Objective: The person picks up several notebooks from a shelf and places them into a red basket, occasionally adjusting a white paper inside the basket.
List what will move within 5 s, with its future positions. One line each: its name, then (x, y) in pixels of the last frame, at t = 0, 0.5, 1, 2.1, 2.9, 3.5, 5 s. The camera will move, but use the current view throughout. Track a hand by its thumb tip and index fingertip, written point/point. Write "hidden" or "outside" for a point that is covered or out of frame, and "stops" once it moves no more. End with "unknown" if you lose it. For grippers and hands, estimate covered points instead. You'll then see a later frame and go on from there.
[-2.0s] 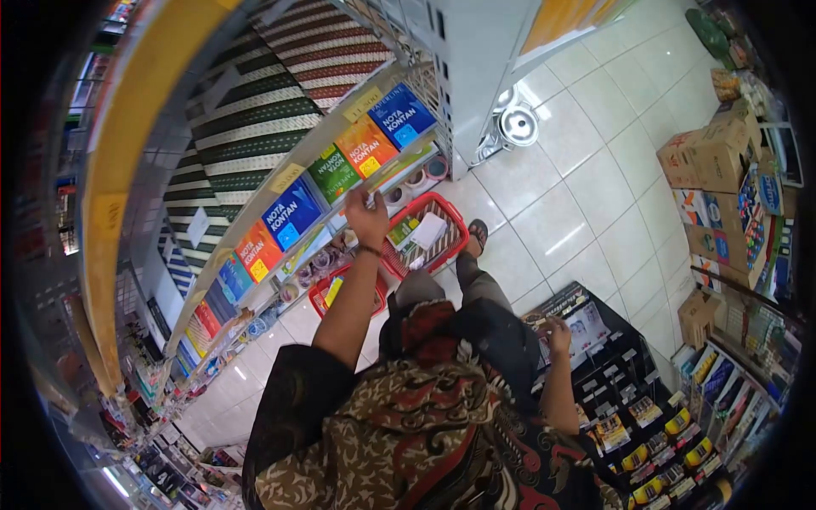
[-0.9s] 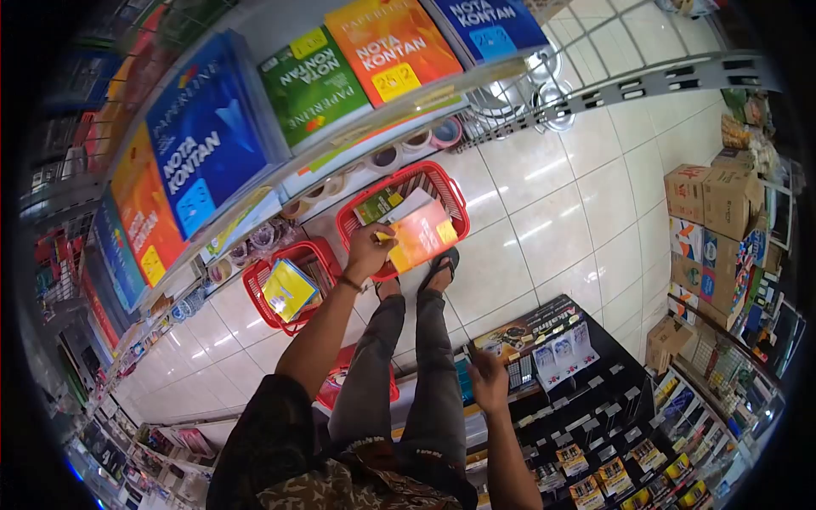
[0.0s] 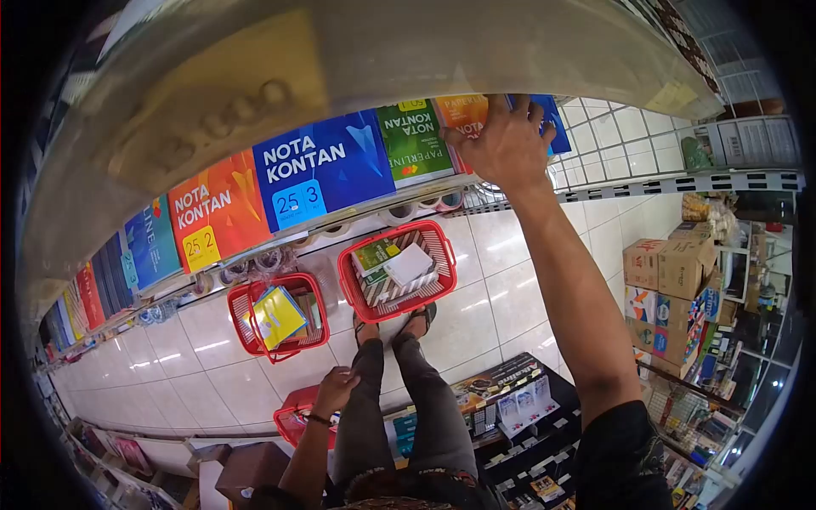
small orange Nota Kontan notebook: (408, 265) (408, 265) (408, 265) (408, 265) (410, 262) (507, 167) (469, 128)
left hand: (357, 380)/(354, 376) (337, 400)/(335, 397) (337, 400)/(336, 397) (355, 405)/(351, 408) (397, 423)/(391, 419) (394, 408)/(382, 396) (391, 407)/(377, 397)
right hand: (462, 135)/(497, 89) (433, 104)/(441, 87) (424, 89)/(435, 85) (458, 115)/(473, 85) (407, 275)/(405, 272) (539, 143)/(535, 120) (432, 92)/(441, 78)

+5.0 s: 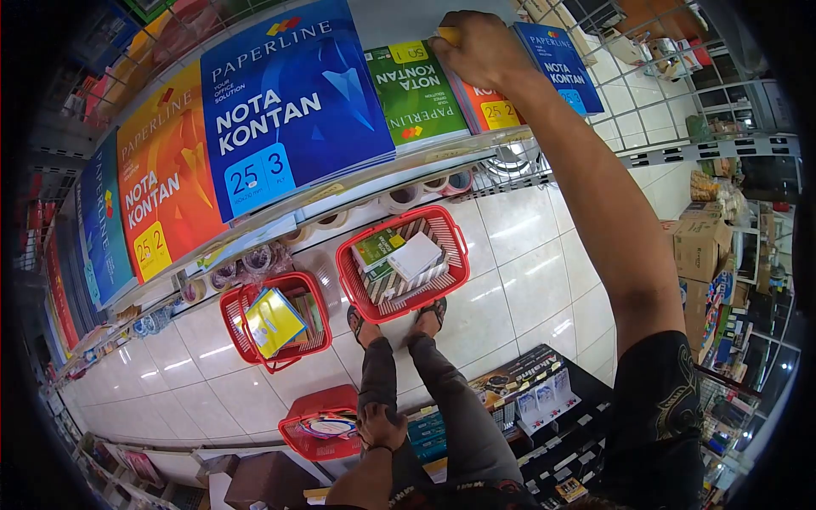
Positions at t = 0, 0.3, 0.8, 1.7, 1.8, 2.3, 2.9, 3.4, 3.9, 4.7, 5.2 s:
small orange Nota Kontan notebook: (482, 84) (484, 85) (486, 86) (499, 89) (499, 89) (499, 89) (499, 89) hidden hidden hidden hidden
small orange Nota Kontan notebook: (414, 256) (414, 256) (414, 256) (414, 256) (414, 256) (414, 258) (471, 252) (495, 82) (486, 74) (492, 77) (519, 78)
right hand: (434, 40)/(444, 28) (442, 40)/(450, 34) (439, 37)/(449, 36) (411, 288)/(413, 283) (410, 286)/(413, 281) (412, 295)/(412, 283) (502, 232)/(493, 224) (507, 30)/(501, 3) (449, 30)/(449, 23) (451, 30)/(452, 19) (416, 288)/(413, 279)

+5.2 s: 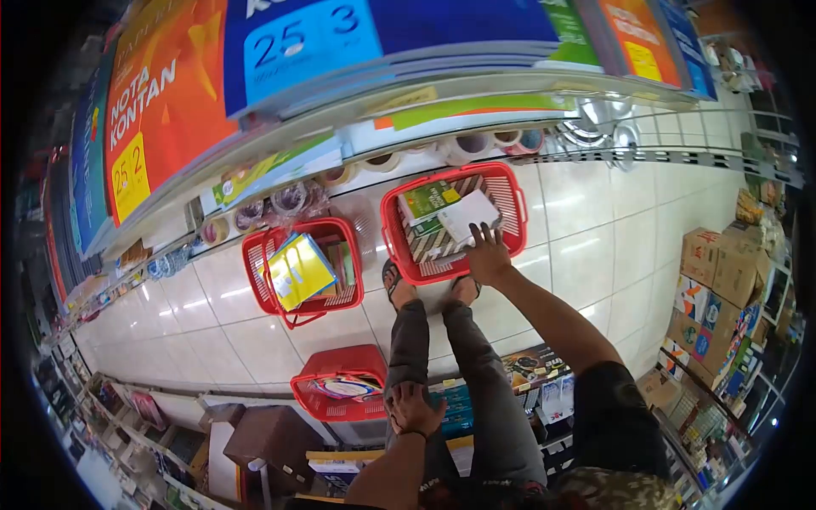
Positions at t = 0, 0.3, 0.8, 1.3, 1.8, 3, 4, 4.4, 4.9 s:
small orange Nota Kontan notebook: (468, 217) (468, 217) (465, 215) (464, 248) (661, 36) (623, 18) (639, 41) stops
right hand: (472, 252)/(470, 242) (461, 251)/(463, 245) (464, 255)/(466, 249) (490, 234)/(487, 228) (716, 29)/outside outside (454, 253)/(457, 242) (461, 255)/(463, 247) (435, 262)/(439, 253)

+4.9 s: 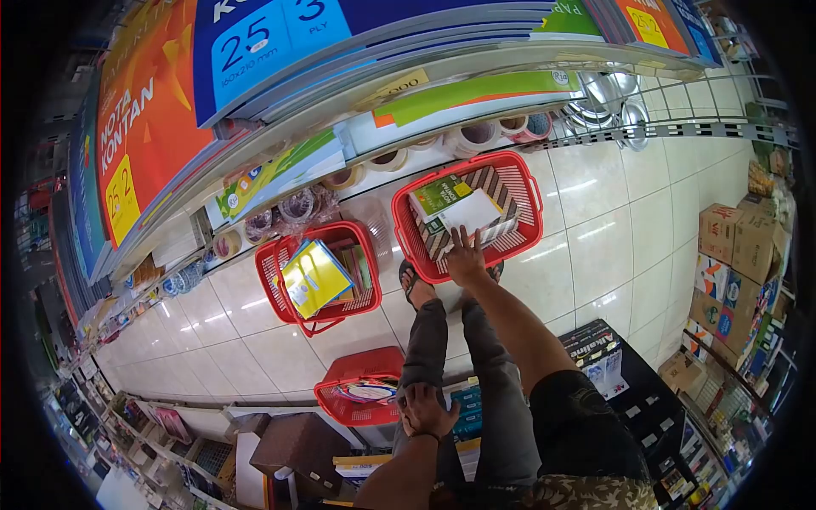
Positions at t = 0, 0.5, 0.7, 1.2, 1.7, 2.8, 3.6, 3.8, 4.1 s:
small orange Nota Kontan notebook: (469, 214) (471, 214) (498, 211) (487, 239) (684, 10) outside stops
small orange Nota Kontan notebook: hidden (459, 229) (478, 221) (444, 247) stops
right hand: (451, 259)/(455, 249) (487, 236)/(487, 225) (524, 224)/(523, 216) (520, 232)/(517, 220) unknown

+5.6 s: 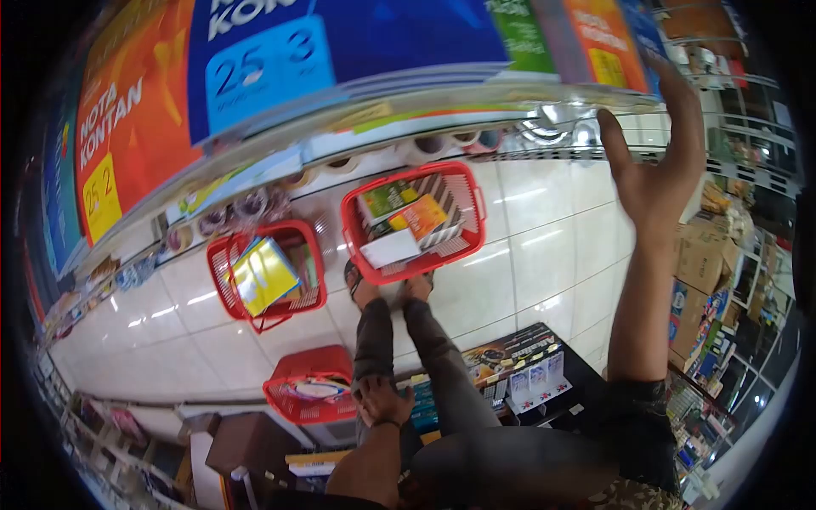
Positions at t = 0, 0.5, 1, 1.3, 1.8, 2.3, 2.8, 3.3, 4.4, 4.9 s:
small orange Nota Kontan notebook: (390, 249) (382, 250) (609, 202) (647, 43) (598, 27) (602, 32) (602, 32) (598, 31) (600, 25) (601, 32)
right hand: (608, 124)/(635, 74) (382, 246)/(375, 231) (650, 221)/(660, 188) (704, 96)/(697, 31) (609, 88)/outside (615, 94)/outside outside (573, 15)/outside (573, 8)/outside (671, 84)/(676, 31)

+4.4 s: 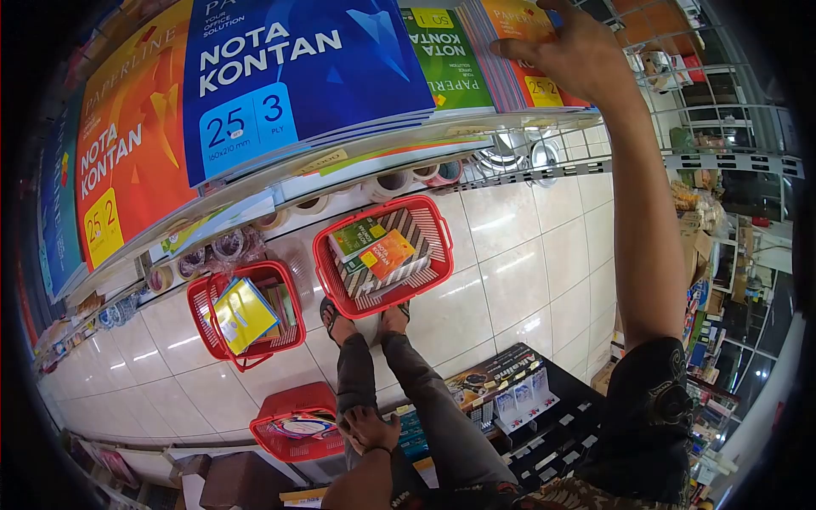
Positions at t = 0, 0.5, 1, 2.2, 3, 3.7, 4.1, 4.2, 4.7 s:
right hand: (501, 44)/(553, 15) (604, 94)/(606, 43) (605, 109)/(596, 78) (603, 113)/(598, 90) (564, 111)/(565, 83) (546, 139)/(553, 123) (388, 275)/(389, 269) (382, 270)/(385, 270) (411, 282)/(413, 276)

